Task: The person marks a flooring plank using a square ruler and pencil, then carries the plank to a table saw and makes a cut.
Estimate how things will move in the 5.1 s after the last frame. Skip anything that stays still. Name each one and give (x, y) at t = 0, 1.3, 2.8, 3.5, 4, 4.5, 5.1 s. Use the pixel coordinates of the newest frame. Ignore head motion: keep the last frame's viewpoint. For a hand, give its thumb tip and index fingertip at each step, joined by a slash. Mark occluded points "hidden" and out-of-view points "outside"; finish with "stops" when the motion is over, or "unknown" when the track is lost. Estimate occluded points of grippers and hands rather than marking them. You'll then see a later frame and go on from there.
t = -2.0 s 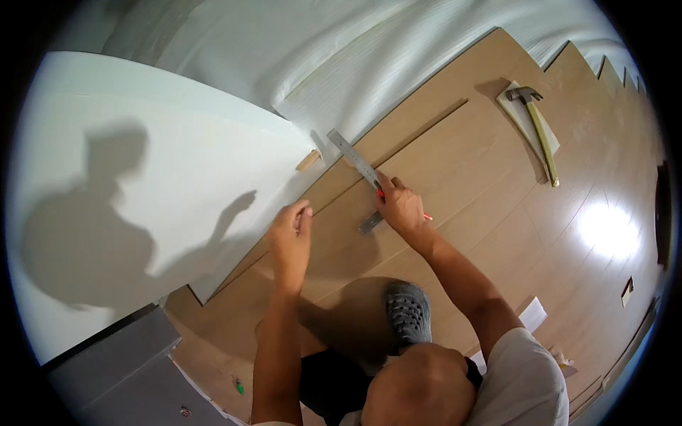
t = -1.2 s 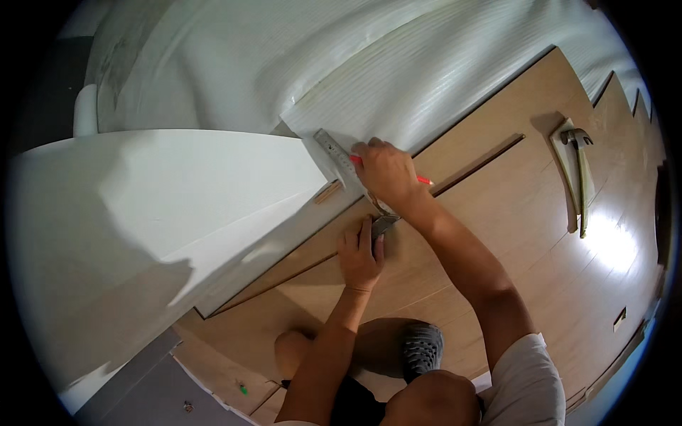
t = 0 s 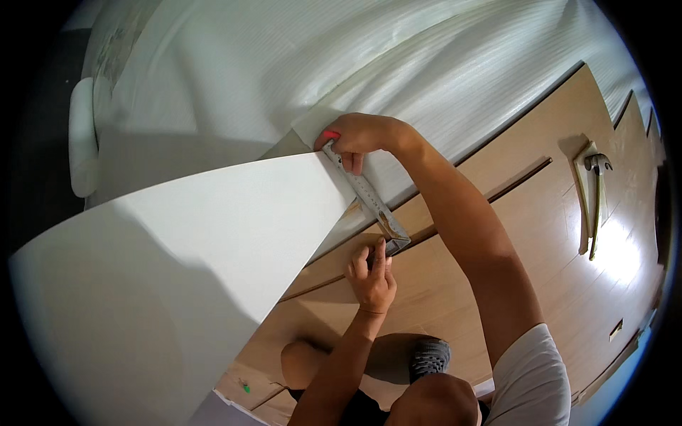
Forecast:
metal square ruler: (373, 202) (373, 199) (383, 208) (361, 186) (363, 195) (373, 210) (372, 205)
red pencil: (332, 135) (353, 132) (336, 146) (400, 211) (432, 200) (333, 131) (292, 134)
small wooden spacer block: (353, 204) (353, 204) (353, 204) (359, 203) (365, 201) (302, 163) (304, 162)
right hand: (352, 149)/(324, 150) (363, 145)/(340, 140) (344, 160)/(332, 158) (366, 233)/(353, 221) (392, 206)/(395, 199) (305, 158)/(315, 148) (317, 154)/(323, 147)

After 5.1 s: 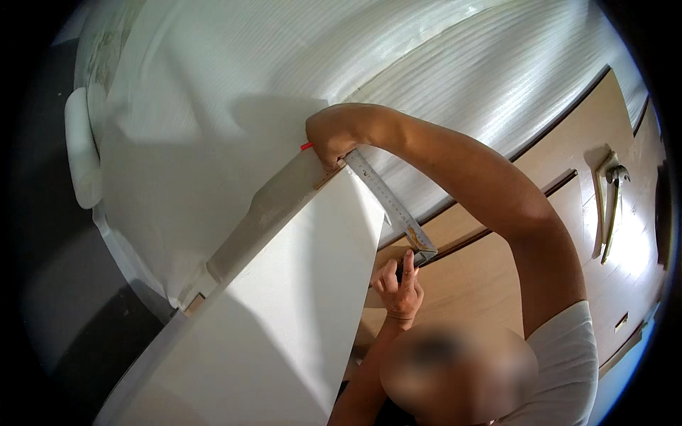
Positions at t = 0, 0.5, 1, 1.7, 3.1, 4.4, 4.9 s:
metal square ruler: (394, 210) (394, 207) (395, 205) (395, 205) (395, 201) (466, 258) (464, 284)
red pencil: (309, 146) (348, 127) (344, 129) (295, 139) (300, 146) (487, 307) (481, 303)
small wooden spacer block: (325, 178) (331, 174) (337, 162) (332, 149) (335, 153) hidden hidden
left hand: (412, 269)/(411, 253) (411, 268)/(410, 252) (411, 266)/(408, 251) (409, 263)/(408, 247) (408, 260)/(407, 244) (450, 298)/(454, 290) (449, 299)/(452, 285)
right hand: (338, 166)/(344, 159) (339, 164)/(342, 154) (340, 163)/(341, 155) (334, 150)/(331, 147) (344, 166)/(337, 163) (479, 303)/(486, 290) (473, 305)/(480, 297)

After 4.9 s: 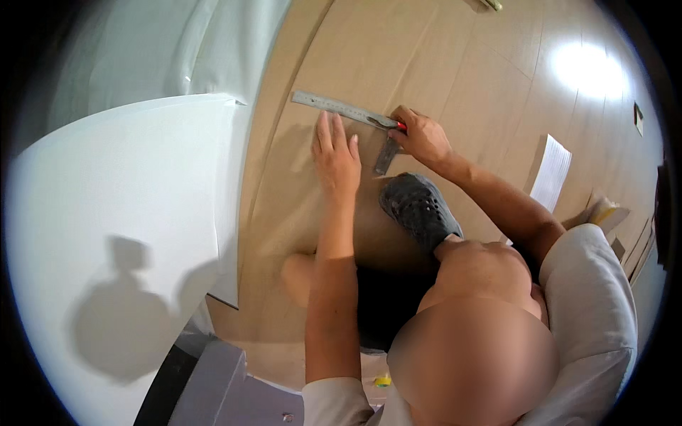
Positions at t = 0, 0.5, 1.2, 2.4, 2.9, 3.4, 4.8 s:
red pencil: (403, 127) (422, 143) (407, 140) (412, 139) (411, 138) (414, 137) (302, 59)
left hand: (356, 137)/(339, 118) (361, 126)/(336, 104) (367, 124)/(333, 103) (367, 121)/(336, 102) (367, 122)/(335, 102) (372, 122)/(336, 101) (378, 122)/(339, 100)
right hand: (394, 133)/(396, 121) (398, 141)/(400, 127) (397, 143)/(399, 128) (400, 142)/(399, 128) (400, 143)/(398, 127) (403, 142)/(399, 125) (284, 44)/(303, 59)

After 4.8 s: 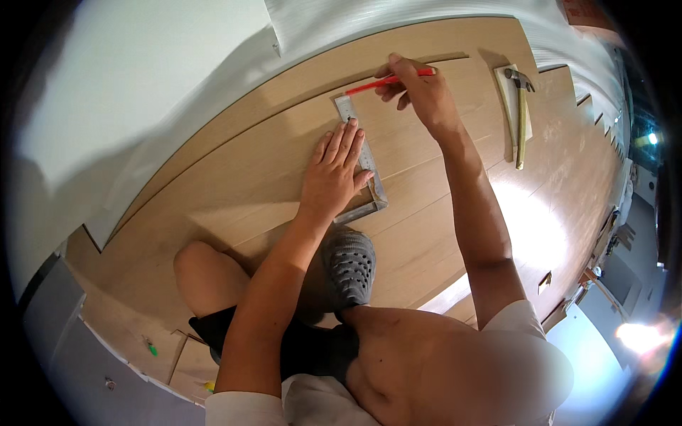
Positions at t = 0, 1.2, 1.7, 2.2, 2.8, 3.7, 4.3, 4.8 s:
metal square ruler: (365, 162) (367, 158) (360, 163) (376, 150) (375, 153) (373, 153) (293, 192) (257, 249)
red pencil: (388, 81) (374, 78) (398, 183) (424, 136) outside (458, 107) (374, 191) (363, 184)
small wooden spacer block: hidden hidden hidden hidden hidden (421, 91) (335, 194) (330, 210)
left hand: (372, 174)/(361, 132) (372, 174)/(361, 132) (359, 168)/(352, 139) (352, 157)/(360, 132) (350, 166)/(361, 141) (346, 158)/(355, 138) (271, 172)/(266, 156) (253, 226)/(246, 218)
right hand: (395, 56)/(383, 79) (364, 76)/(370, 76) (374, 196)/(383, 181) (402, 141)/(406, 132) (247, 5)/(237, 2) (421, 103)/(430, 89) (349, 208)/(347, 188) (345, 210)/(335, 196)

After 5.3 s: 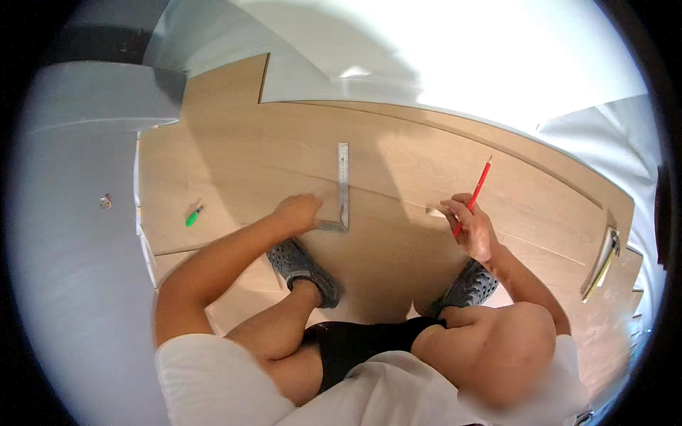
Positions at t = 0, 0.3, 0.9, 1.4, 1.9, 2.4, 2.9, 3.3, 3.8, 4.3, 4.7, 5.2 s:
metal square ruler: (344, 192) (344, 192) (356, 189) (373, 207) (352, 137) (349, 103) (344, 95) stops
red pencil: (474, 196) (451, 200) (373, 206) (384, 226) (370, 154) (366, 122) (362, 112) stops
small wooden spacer block: (437, 211) (426, 221) (299, 88) (356, 51) stops
left hand: (317, 222)/(317, 206) (330, 219)/(339, 199) (293, 94)/(295, 86) (352, 50)/(356, 46) (353, 53)/(359, 48) (350, 47)/(357, 45) stops
right hand: (453, 218)/(447, 204) (445, 236)/(423, 220) (347, 209)/(354, 196) (361, 224)/(373, 208) (347, 155)/(357, 139) (343, 119)/(354, 111) (337, 105)/(350, 104) (337, 103)/(348, 101) (336, 108)/(346, 103) stops

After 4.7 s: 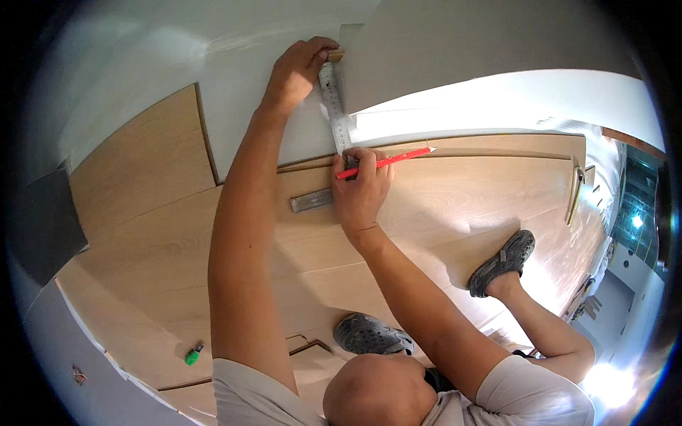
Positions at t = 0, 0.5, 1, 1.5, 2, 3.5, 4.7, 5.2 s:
red pencil: (386, 162) (388, 163) (389, 162) (387, 157) (387, 159) (388, 157) (391, 177) (395, 196)
long wooden flooring plank: (426, 194) (426, 194) (426, 194) (426, 194) (426, 194) (426, 194) (424, 196) (428, 224)
right hand: (343, 157)/(355, 152) (344, 156)/(355, 153) (345, 156)/(357, 153) (341, 151)/(353, 150) (341, 152)/(356, 151) (341, 149)/(355, 150) (349, 180)/(361, 170) (354, 200)/(365, 189)

